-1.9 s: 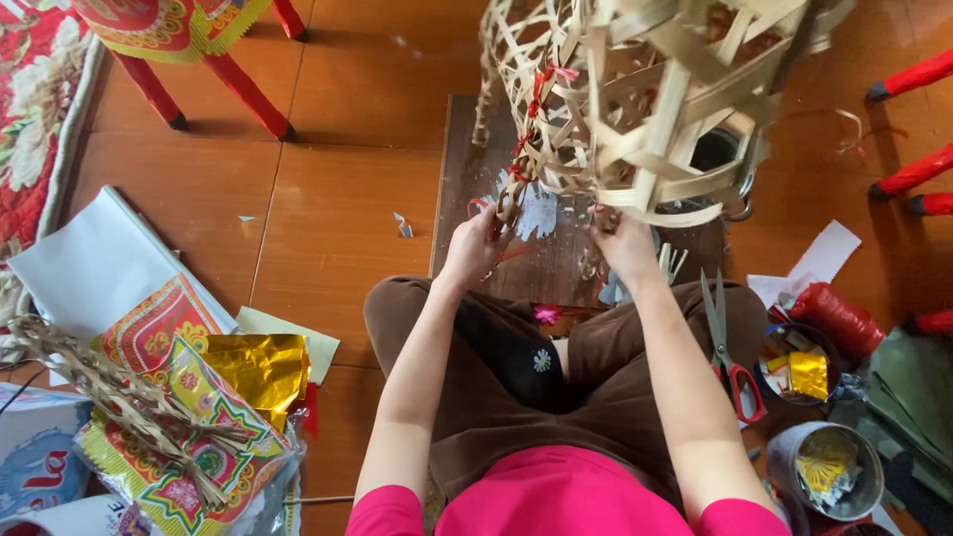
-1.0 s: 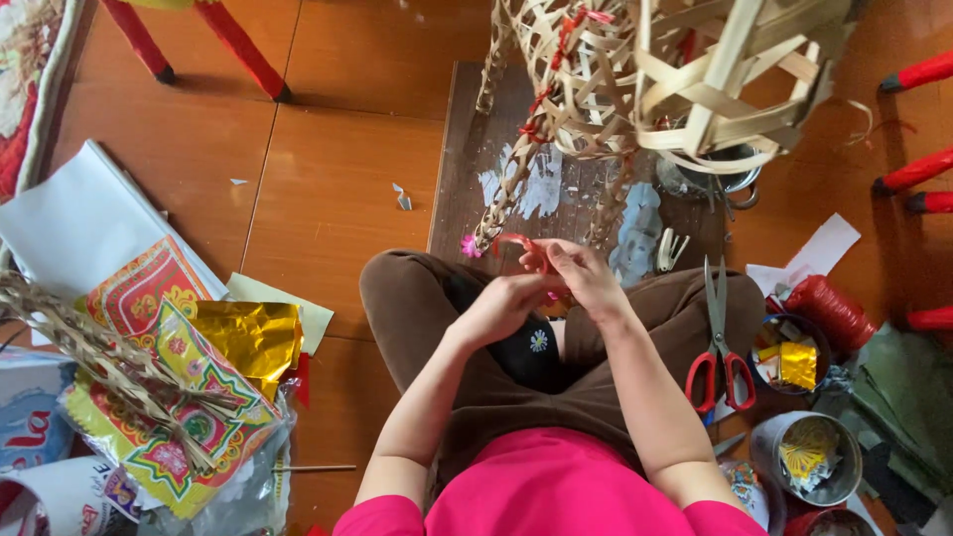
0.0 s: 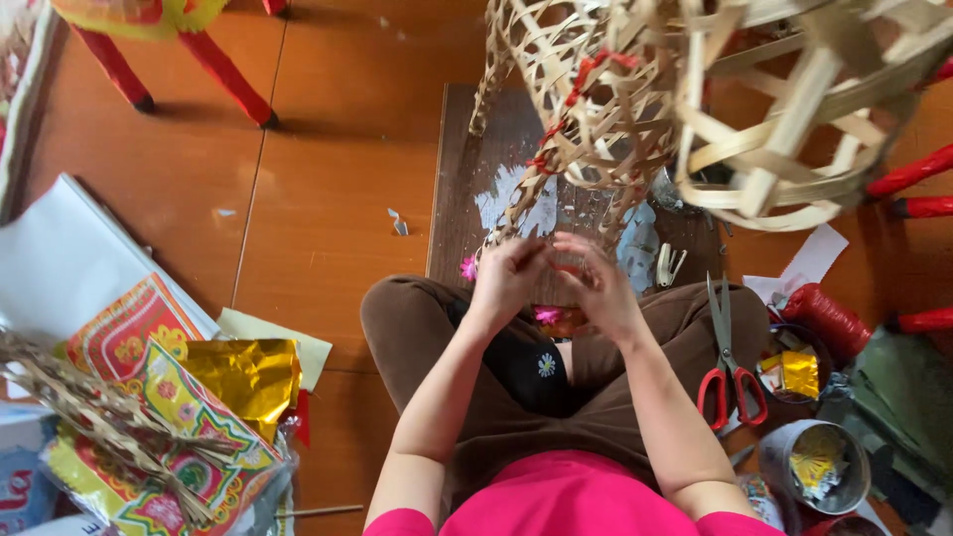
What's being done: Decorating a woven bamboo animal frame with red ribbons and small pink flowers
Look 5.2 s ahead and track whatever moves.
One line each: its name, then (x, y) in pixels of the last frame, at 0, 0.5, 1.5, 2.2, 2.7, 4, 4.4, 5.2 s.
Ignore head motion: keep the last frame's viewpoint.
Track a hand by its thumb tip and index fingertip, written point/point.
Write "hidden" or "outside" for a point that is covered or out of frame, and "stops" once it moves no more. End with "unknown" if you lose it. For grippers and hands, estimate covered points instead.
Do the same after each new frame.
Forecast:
red ribbon strip: (563, 265) (548, 232) (532, 184) (525, 221) (538, 194) (527, 193) stops
left hand: (548, 255)/(549, 249) (543, 222)/(544, 226) (541, 189)/(531, 179) (513, 255)/(511, 250) (501, 190)/(504, 177) (512, 188)/(510, 177) (519, 190)/(512, 178) (519, 196)/(511, 169)
right hand: (558, 272)/(554, 247) (560, 238)/(563, 235) (544, 192)/(536, 192) (510, 245)/(513, 244) (536, 200)/(543, 203) (531, 211)/(538, 199) (529, 216)/(538, 203) (522, 226)/(536, 213)

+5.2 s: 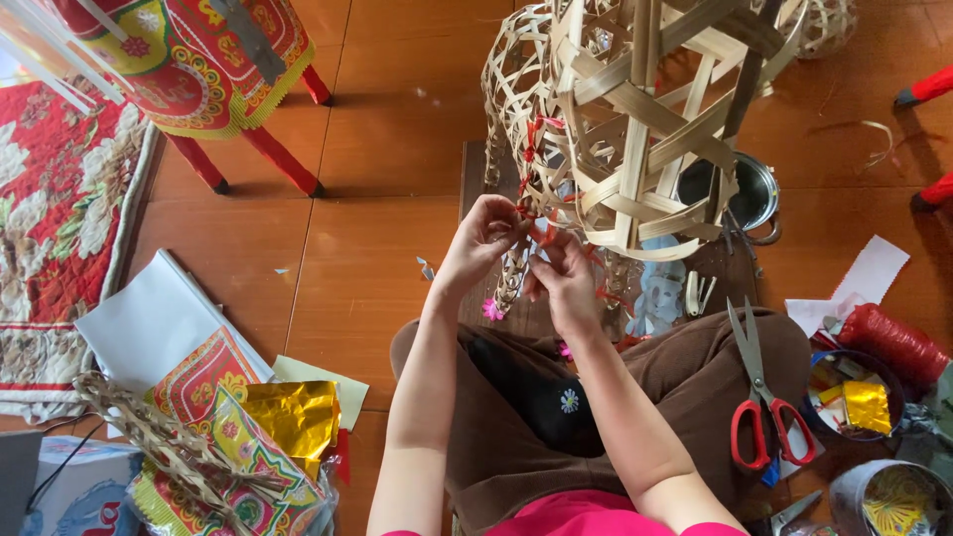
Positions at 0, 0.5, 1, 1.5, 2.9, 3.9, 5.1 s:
woven bamboo animal frame: (596, 127) (596, 127) (596, 127) (596, 127) (596, 127) (580, 168) (607, 169)
red ribbon strip: (542, 234) (544, 226) (544, 231) (548, 232) (542, 232) (554, 262) (612, 262)
left hand: (526, 233)/(516, 209) (531, 239)/(521, 217) (532, 236)/(525, 218) (520, 220)/(521, 211) (515, 223)/(519, 216) (551, 272)/(548, 261) (594, 237)/(588, 233)
right hand: (533, 261)/(546, 247) (532, 247)/(544, 230) (541, 246)/(541, 240) (554, 238)/(561, 235) (541, 246)/(544, 242) (545, 294)/(552, 295) (633, 245)/(625, 252)

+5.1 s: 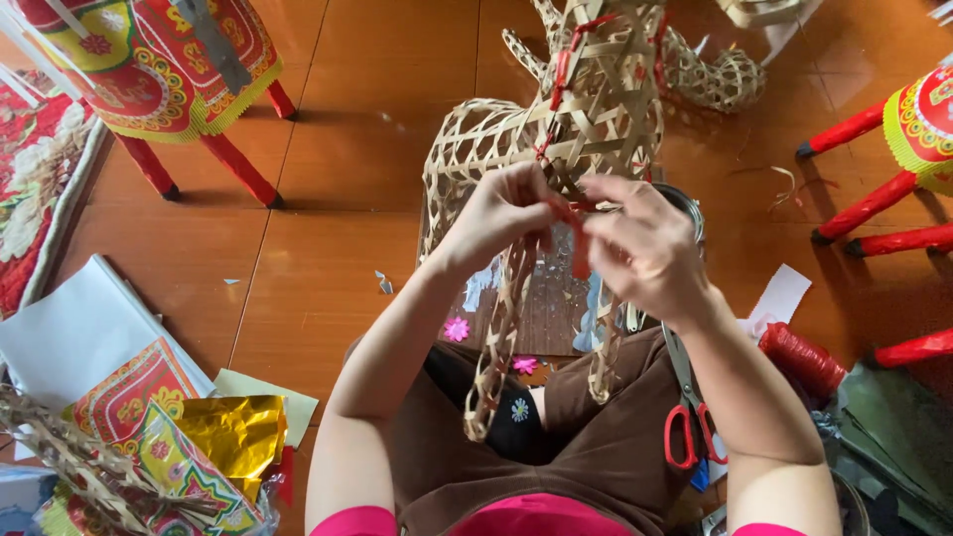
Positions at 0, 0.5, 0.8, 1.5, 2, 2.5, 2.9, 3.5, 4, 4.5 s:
woven bamboo animal frame: (573, 134) (564, 136) (560, 134) (545, 150) (540, 144) (531, 146) (536, 136) (538, 141) (548, 142) (526, 149)
red ribbon strip: (575, 235) (560, 262) (552, 278) (530, 292) (520, 295) (576, 273) (620, 325) (607, 335) (645, 348) (637, 346)
left hand: (560, 212)/(555, 210) (551, 220)/(558, 220) (529, 215)/(528, 229) (539, 248)/(550, 243) (526, 239)/(526, 243) (540, 244)/(549, 236) (552, 249)/(552, 244) (529, 245)/(536, 196) (529, 248)/(530, 234) (502, 263)/(506, 261)
right hand: (593, 221)/(585, 225) (578, 212)/(561, 207) (578, 210)/(580, 222) (574, 242)/(581, 247) (561, 252)/(564, 263) (542, 253)/(555, 258) (551, 236)/(548, 225) (537, 242)/(538, 233) (533, 238)/(522, 241) (545, 220)/(558, 231)

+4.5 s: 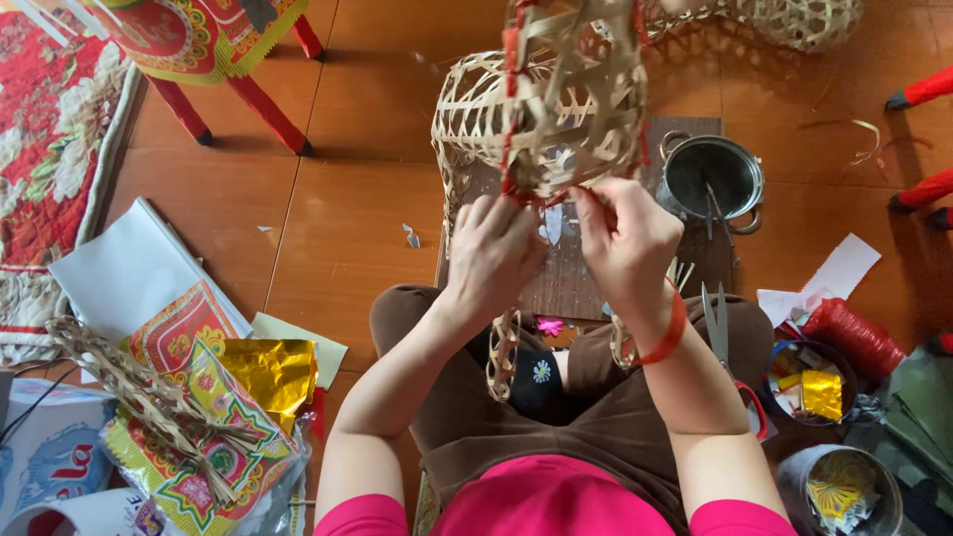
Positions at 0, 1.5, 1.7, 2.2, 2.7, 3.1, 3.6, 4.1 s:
woven bamboo animal frame: (558, 101) (593, 110) (588, 90) (588, 90) (588, 90) (588, 90) (586, 101) (545, 142)
red ribbon strip: (667, 331) (613, 252) (613, 252) (621, 283) (502, 212) (497, 300) (539, 242) (539, 242)
red-handled scissors: (728, 372) (720, 374) (725, 373) (724, 364) (570, 254) (610, 306) (678, 356) (751, 410)
left hand: (528, 229)/(532, 226) (497, 251)/(498, 240) (541, 213)/(537, 206) (530, 191)/(533, 190) (510, 220)/(512, 224) (480, 292)/(482, 278) (492, 234)/(490, 216) (472, 295)/(477, 283)
right hand: (577, 184)/(590, 197) (724, 358)/(737, 352) (730, 393)/(751, 366) (706, 392)/(743, 357) (571, 286)/(571, 267) (614, 334)/(613, 313) (758, 405)/(761, 400) (602, 211)/(611, 173)

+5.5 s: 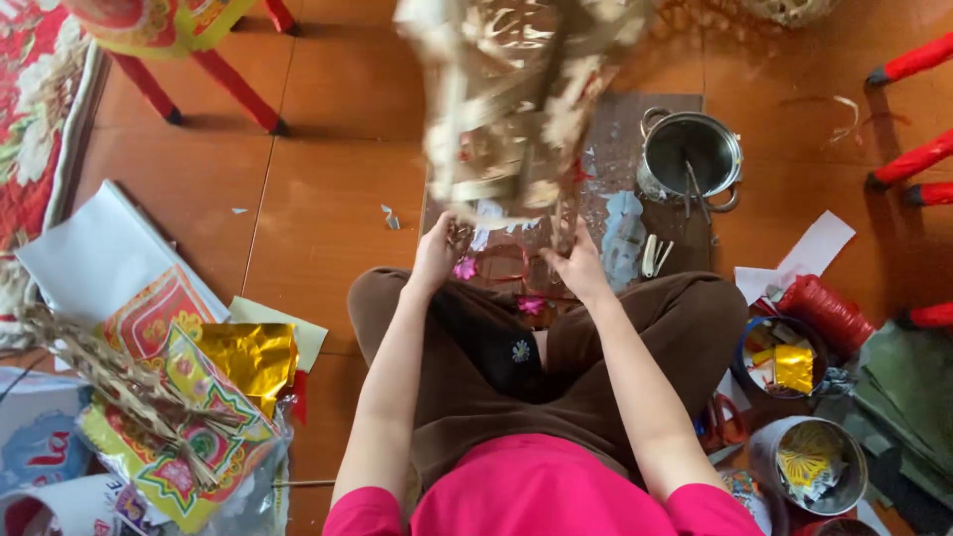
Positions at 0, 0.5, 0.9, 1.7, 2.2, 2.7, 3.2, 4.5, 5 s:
woven bamboo animal frame: (514, 104) (528, 82) (546, 99) (536, 107) (537, 125) (541, 136) (564, 116) (532, 33) (538, 63)
left hand: (467, 245)/(457, 228) (465, 243)/(460, 218) (463, 237)/(457, 212) (464, 208)/(456, 183) (471, 179)/(479, 162) (458, 192)/(463, 170) (469, 241)/(467, 226) (456, 257)/(449, 234) (464, 260)/(458, 233)
right hand: (525, 250)/(556, 207) (556, 244)/(562, 226) (555, 232)/(550, 225) (540, 235)/(565, 188) (548, 227)/(562, 195) (546, 240)/(565, 196) (558, 237)/(571, 218) unknown

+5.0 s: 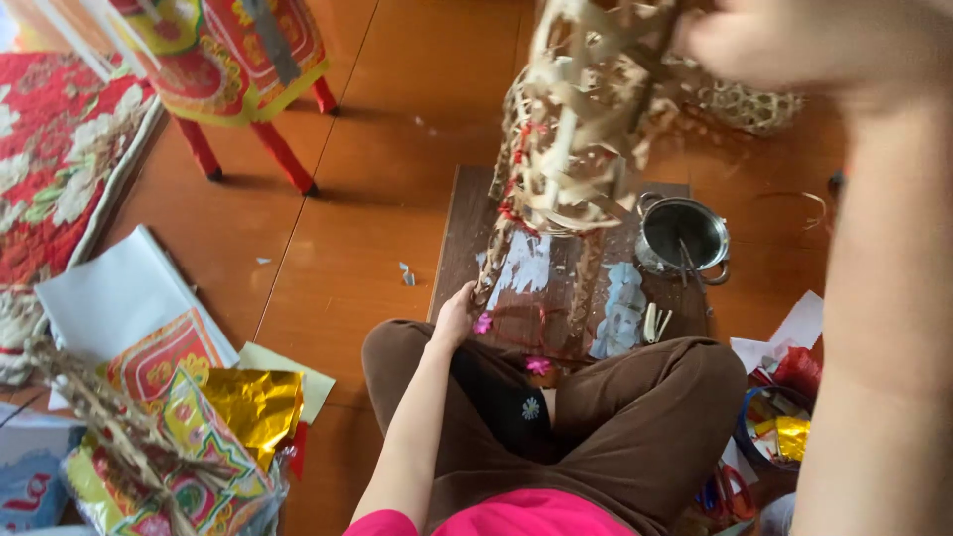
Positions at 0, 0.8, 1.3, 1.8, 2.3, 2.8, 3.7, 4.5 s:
woven bamboo animal frame: (573, 134) (506, 103) (292, 126) (273, 127) (273, 127) (273, 127) (289, 191) (297, 182)
left hand: (483, 309)/(480, 284) (428, 296)/(424, 284) (451, 307)/(450, 312) (446, 329)/(444, 334) (459, 309)/(458, 308) (312, 229)/(266, 222) (268, 313)/(242, 299) (274, 293)/(263, 288)
right hand: (698, 14)/(677, 13) (520, 252)/(520, 240) (325, 233)/(330, 212) (370, 288)/(360, 253) (504, 337)/(494, 316) (508, 344)/(499, 323) (383, 236)/(397, 198) (376, 213)/(384, 185)

